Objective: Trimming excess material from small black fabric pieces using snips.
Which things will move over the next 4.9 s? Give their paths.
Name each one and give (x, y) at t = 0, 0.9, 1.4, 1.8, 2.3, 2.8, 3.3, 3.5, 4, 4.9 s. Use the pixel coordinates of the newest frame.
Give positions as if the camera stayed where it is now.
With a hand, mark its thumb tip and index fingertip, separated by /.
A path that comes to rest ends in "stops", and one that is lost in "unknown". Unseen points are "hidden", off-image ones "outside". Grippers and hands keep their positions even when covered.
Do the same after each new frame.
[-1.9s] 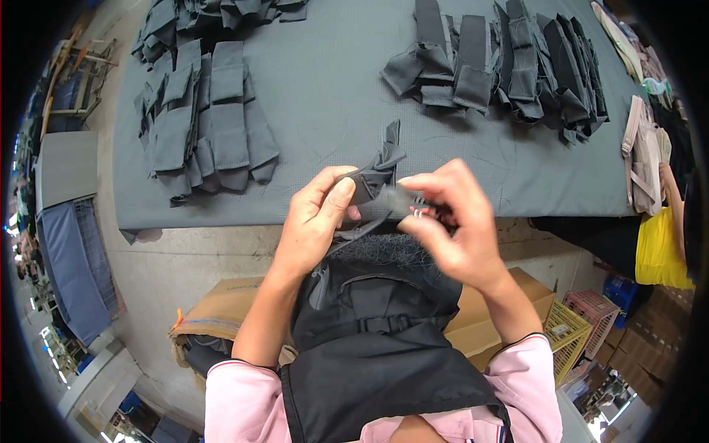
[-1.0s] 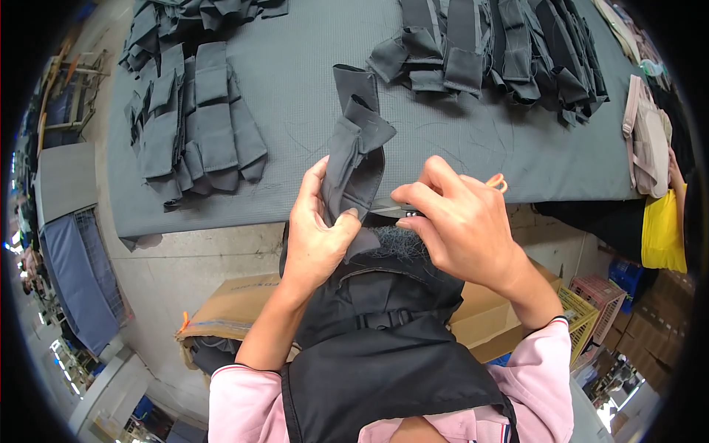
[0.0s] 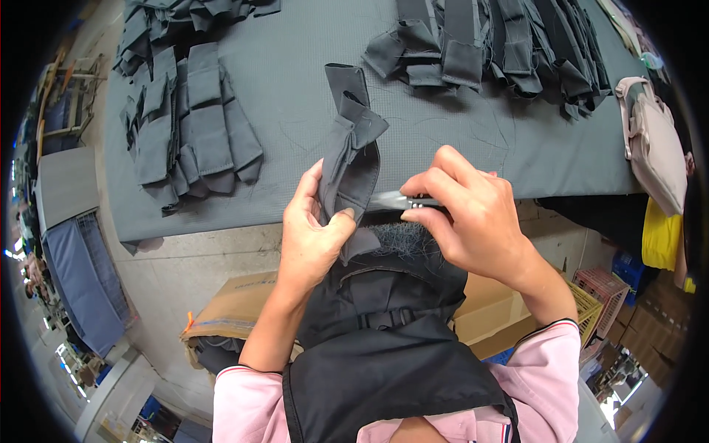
dark gray fabric strap: (351, 164) (354, 163) (323, 155) (318, 165) (322, 169) (323, 171) (324, 172) (327, 174) (329, 170) (327, 184)
black thread snips: (410, 202) (410, 195) (391, 205) (379, 236) (367, 242) (366, 241) (367, 243) (376, 240) (355, 208) (397, 209)
left hand: (350, 211)/(335, 157) (353, 210)/(337, 158) (302, 167)/(352, 163) (276, 158)/(342, 143) (278, 159)/(345, 147) (277, 160)/(345, 148) (277, 162)/(345, 149) (284, 166)/(346, 150) (295, 169)/(347, 154) (294, 174)/(337, 167)
right hand: (414, 219)/(423, 204) (411, 207)/(412, 188) (362, 212)/(352, 190) (374, 241)/(382, 219) (368, 248)/(370, 230) (367, 248)/(370, 232) (369, 250)/(372, 234) (375, 243)/(378, 227) (358, 218)/(364, 200) (392, 217)/(403, 200)

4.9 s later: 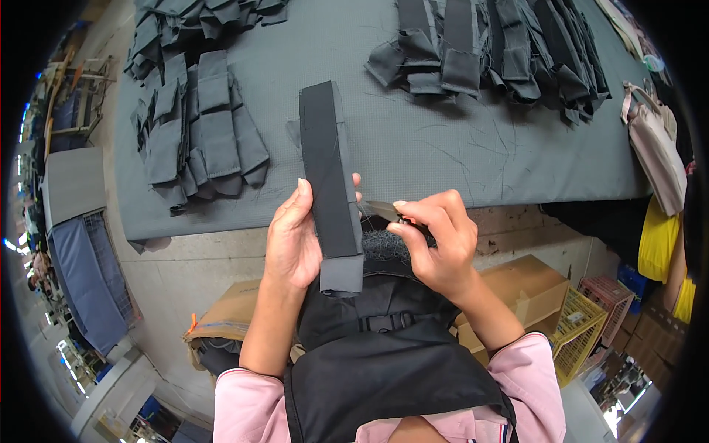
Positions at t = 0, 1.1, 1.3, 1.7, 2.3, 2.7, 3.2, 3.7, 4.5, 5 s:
dark gray fabric strap: (330, 188) (336, 191) (345, 194) (343, 192) (342, 191) (346, 193) (348, 217) (347, 223) (358, 232) (352, 239)
black thread snips: (397, 214) (392, 222) (369, 231) (357, 236) (350, 232) (382, 220) (401, 198) (400, 199) (402, 184) (420, 181)
left hand: (298, 178)/(340, 172) (315, 184)/(342, 177) (338, 203)/(366, 176) (338, 203)/(367, 175) (331, 195)/(361, 174) (327, 194)/(338, 180) (334, 195)/(347, 186) (337, 197)/(349, 187) (365, 214)/(364, 178) (339, 197)/(372, 166)
right hand: (392, 221)/(402, 205) (381, 228)/(389, 213) (363, 234)/(370, 216) (349, 241)/(359, 223) (349, 237)/(355, 219) (351, 228)/(361, 196) (401, 205)/(405, 178) (400, 204)/(404, 185) (389, 195)/(395, 170) (410, 187)/(416, 161)

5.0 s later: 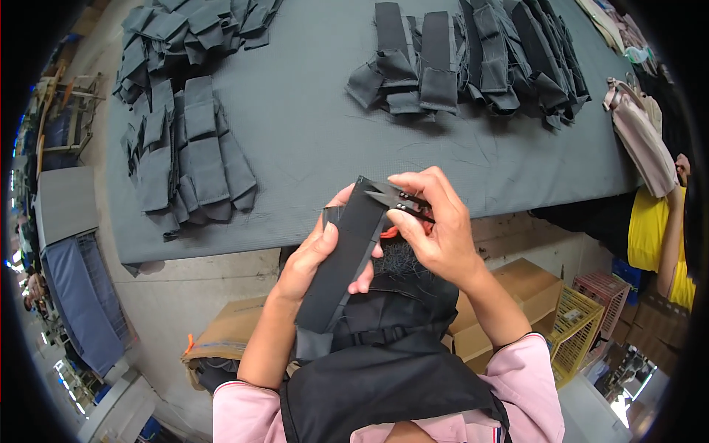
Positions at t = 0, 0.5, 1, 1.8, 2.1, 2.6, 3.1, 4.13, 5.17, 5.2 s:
dark gray fabric strap: (340, 260) (325, 273) (326, 284) (336, 250) (346, 240) (347, 234) (371, 238) (343, 247) (345, 236) (347, 235)
black thread snips: (402, 202) (387, 200) (412, 209) (418, 209) (414, 208) (407, 205) (420, 184) (384, 233) (381, 220) (383, 219)
left hand: (325, 222)/(356, 189) (318, 225)/(362, 206) (320, 239)/(367, 222) (356, 252)/(361, 214) (364, 252)/(357, 201) (352, 246)/(346, 199) (377, 291)/(326, 191) (360, 245)/(354, 223) (362, 238)/(358, 216) (360, 237)/(358, 216)
right hand: (393, 208)/(398, 183) (392, 212)/(387, 192) (416, 214)/(402, 195) (420, 218)/(416, 202) (411, 217)/(410, 199) (407, 212)/(408, 194) (387, 189)/(388, 194) (385, 239)/(388, 219) (360, 232)/(363, 216) (362, 233)/(366, 218)

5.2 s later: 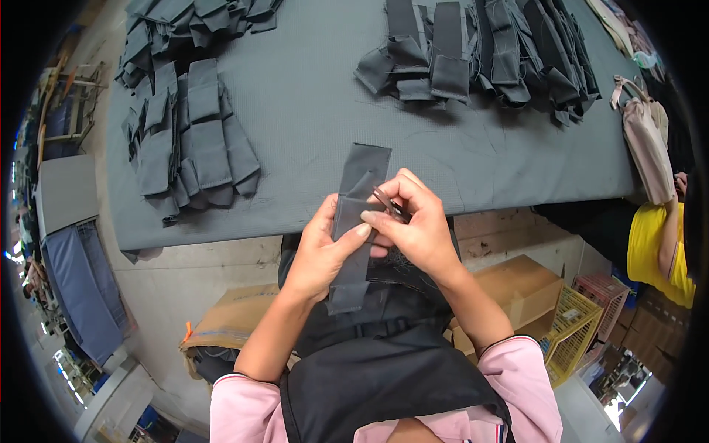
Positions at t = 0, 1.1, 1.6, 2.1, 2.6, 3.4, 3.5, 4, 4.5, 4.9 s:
dark gray fabric strap: (353, 221) (357, 224) (361, 223) (359, 222) (359, 220) (353, 213) (352, 215) (358, 233) (361, 241) (363, 243)
black thread snips: (391, 206) (407, 207) (409, 211) (378, 207) (386, 190) (389, 231) (394, 229) (383, 233) (380, 242) (381, 248)
left hand: (368, 224)/(366, 202) (361, 229)/(363, 204) (365, 235)/(367, 201) (369, 239)/(359, 197) (364, 226)/(362, 194) (353, 213)/(353, 185) (353, 214)/(354, 188) (366, 251)/(356, 201) (372, 262)/(364, 214) (376, 264)/(370, 217)
right hand: (369, 220)/(374, 205) (401, 211)/(411, 190) (402, 211)/(406, 194) (382, 217)/(383, 192) (386, 197)/(387, 187) (392, 240)/(396, 224) (395, 236)/(397, 222) (391, 238)/(389, 222) (394, 249)/(388, 230) (386, 254)/(384, 236)

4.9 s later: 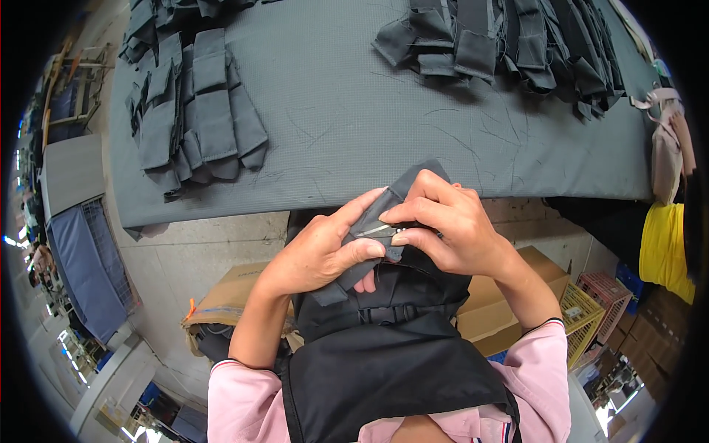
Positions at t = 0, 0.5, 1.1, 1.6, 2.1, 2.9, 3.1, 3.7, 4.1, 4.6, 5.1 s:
dark gray fabric strap: (373, 224) (363, 197) (357, 177) (332, 167) (338, 165) (360, 205) (356, 203) (367, 215) (377, 201) (351, 222) (355, 229)
black thread snips: (393, 230) (424, 199) (409, 193) (394, 210) (406, 244) (372, 221) (424, 197) (435, 187) (429, 153) (422, 200) (416, 212)
left hand: (387, 247)/(382, 196) (364, 209)/(361, 167) (346, 164)/(344, 145) (321, 142)/(334, 139) (312, 139)/(345, 138) (355, 196)/(355, 177) (343, 191)/(358, 182) (357, 208)/(379, 202) (375, 214)/(373, 198) (370, 211)/(347, 188) (372, 229)/(352, 195)
right hand: (398, 237)/(397, 217) (418, 209)/(418, 192) (374, 208)/(383, 195) (379, 227)/(386, 206) (388, 234)/(383, 207) (383, 213)/(375, 183) (402, 211)/(426, 177) (415, 195)/(424, 169) (394, 156)/(401, 163) (400, 202)/(412, 177) (406, 218)/(411, 202)

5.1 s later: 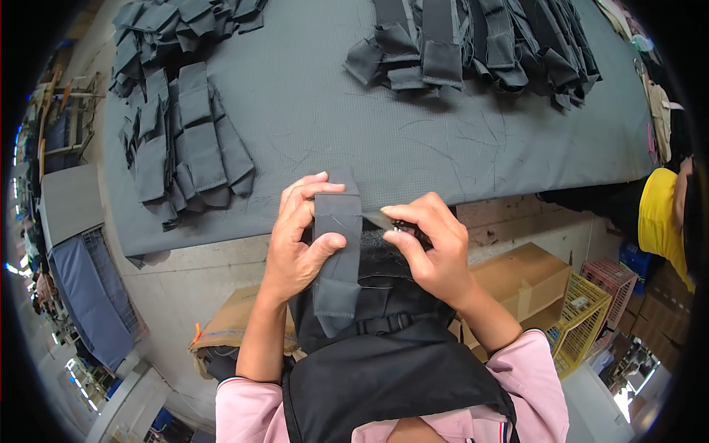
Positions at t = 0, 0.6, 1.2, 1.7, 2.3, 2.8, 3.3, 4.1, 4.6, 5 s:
dark gray fabric strap: (340, 246) (342, 247) (345, 247) (345, 231) (355, 200) (349, 208) (351, 211) (345, 186) stops
black thread snips: (397, 225) (390, 229) (384, 224) (389, 225) (371, 140) (406, 219) (402, 230) (424, 241) (398, 193) (401, 233)
left hand: (356, 244)/(336, 214) (359, 253)/(340, 208) (361, 263)/(345, 221) (351, 211)/(346, 198) (370, 251)/(350, 212) (367, 264)/(349, 194) (370, 269)/(353, 205) (338, 202)/(342, 196) (362, 243)/(351, 182) (350, 241)/(343, 185)
right hand: (388, 231)/(391, 215) (385, 236)/(390, 213) (387, 234)/(381, 213) (374, 232)/(379, 187) (359, 161)/(348, 147) (400, 232)/(399, 206) (400, 233)/(398, 211) (382, 237)/(382, 205) (377, 203)/(383, 189) (405, 238)/(402, 217)

